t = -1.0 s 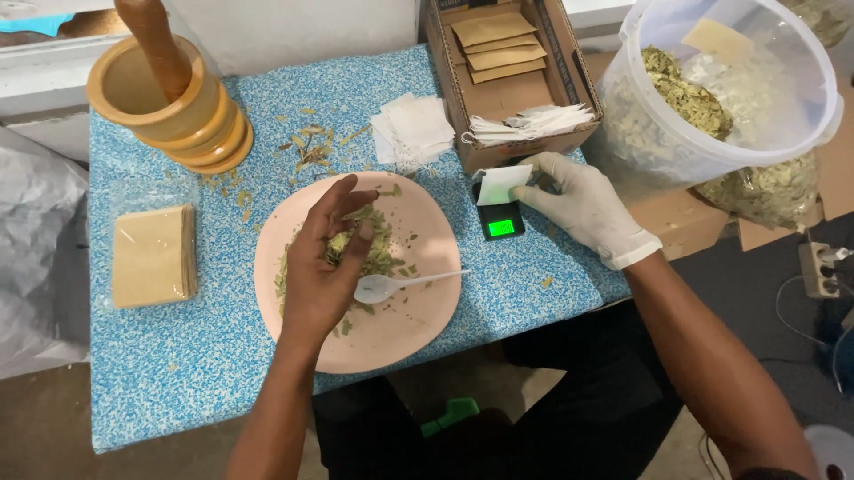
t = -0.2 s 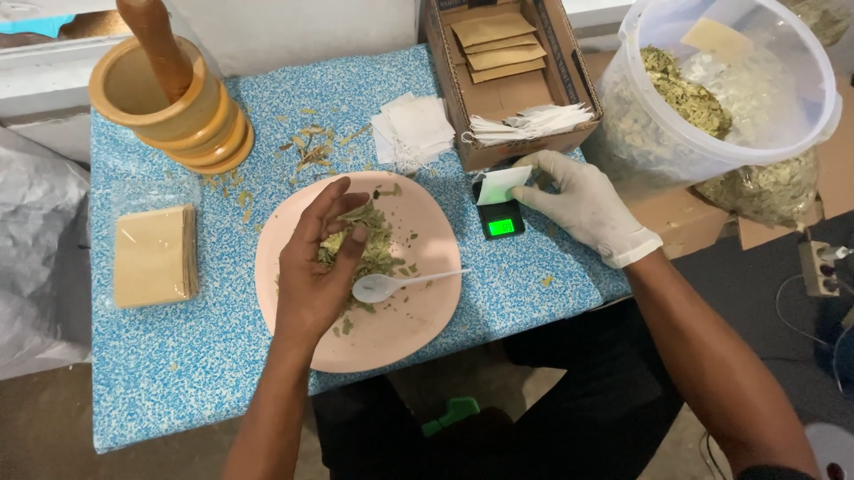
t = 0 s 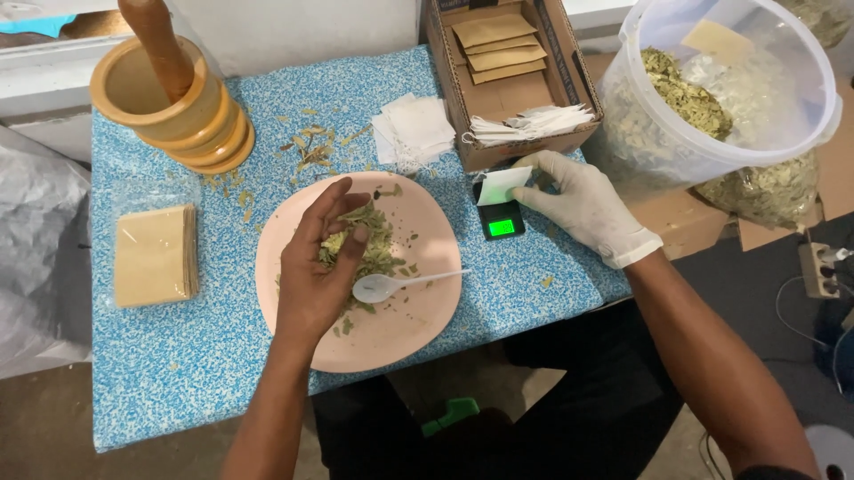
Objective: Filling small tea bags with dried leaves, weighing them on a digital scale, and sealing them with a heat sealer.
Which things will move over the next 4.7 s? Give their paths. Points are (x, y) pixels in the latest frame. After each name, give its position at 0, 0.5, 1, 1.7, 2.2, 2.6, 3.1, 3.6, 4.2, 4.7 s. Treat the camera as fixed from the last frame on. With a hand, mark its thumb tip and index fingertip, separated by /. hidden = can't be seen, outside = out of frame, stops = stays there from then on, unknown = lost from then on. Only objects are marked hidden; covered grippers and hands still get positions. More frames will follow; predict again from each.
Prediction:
white filled tea bag: (503, 185) (503, 185) (475, 212) (404, 213) (423, 226) (417, 225) (408, 234) (400, 221) (392, 215) (386, 219)
pink handheld heat sealer: hidden hidden hidden (561, 206) (561, 237) (468, 236) (434, 220) (419, 214) (406, 205) (406, 221)
left hand: (357, 232)/(340, 179) (363, 232)/(348, 180) (443, 252)/(423, 206) (407, 233)/(405, 218) (412, 238)/(415, 216) (407, 242)/(404, 200) (397, 238)/(390, 187) (385, 229)/(386, 179) (377, 224)/(384, 202) (385, 256)/(381, 189)
right hand: (514, 187)/(516, 170) (514, 189)/(516, 171) (488, 214)/(485, 213) (549, 242)/(582, 201) (569, 267)/(551, 227) (474, 264)/(453, 214) (440, 242)/(437, 214) (427, 231)/(416, 212) (410, 223)/(393, 205) (419, 244)/(400, 211)

